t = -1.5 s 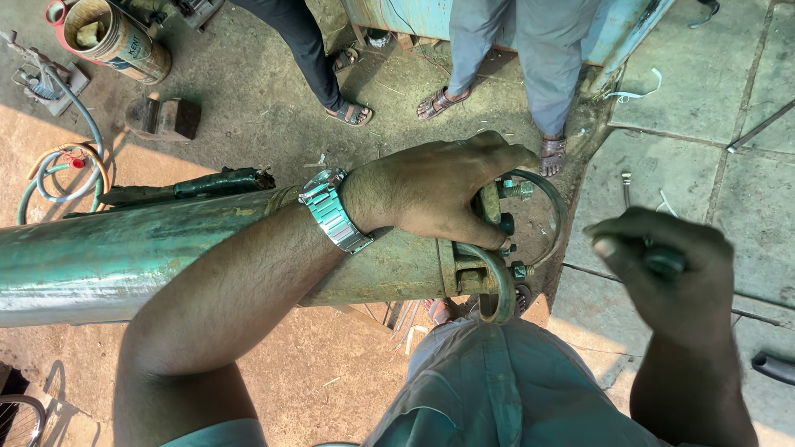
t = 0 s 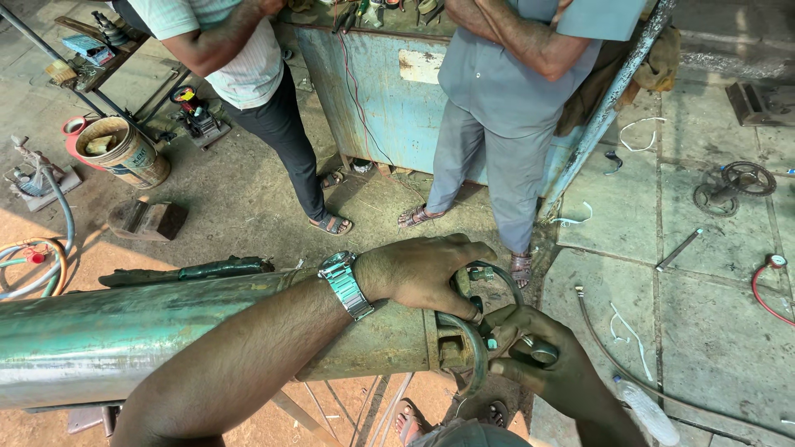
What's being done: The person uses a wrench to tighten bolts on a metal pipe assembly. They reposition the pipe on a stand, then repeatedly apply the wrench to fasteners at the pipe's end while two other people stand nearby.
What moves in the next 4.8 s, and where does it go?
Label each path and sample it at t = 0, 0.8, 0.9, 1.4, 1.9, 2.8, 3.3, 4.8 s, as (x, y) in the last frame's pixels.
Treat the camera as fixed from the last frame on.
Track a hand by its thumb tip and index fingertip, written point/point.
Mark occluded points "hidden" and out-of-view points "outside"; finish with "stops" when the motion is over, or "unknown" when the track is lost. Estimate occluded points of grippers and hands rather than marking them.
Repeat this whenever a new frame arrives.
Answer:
dark-handled wrench tool: (542, 353) (536, 336) (525, 349) (539, 356) (532, 365) (546, 360) (509, 344) (503, 351)
right hand: (497, 360)/(501, 345) (500, 344)/(495, 333) (491, 349)/(488, 339) (497, 370)/(490, 344) (489, 376)/(485, 361) (502, 376)/(493, 353) (493, 355)/(484, 363) (475, 351)/(468, 348)

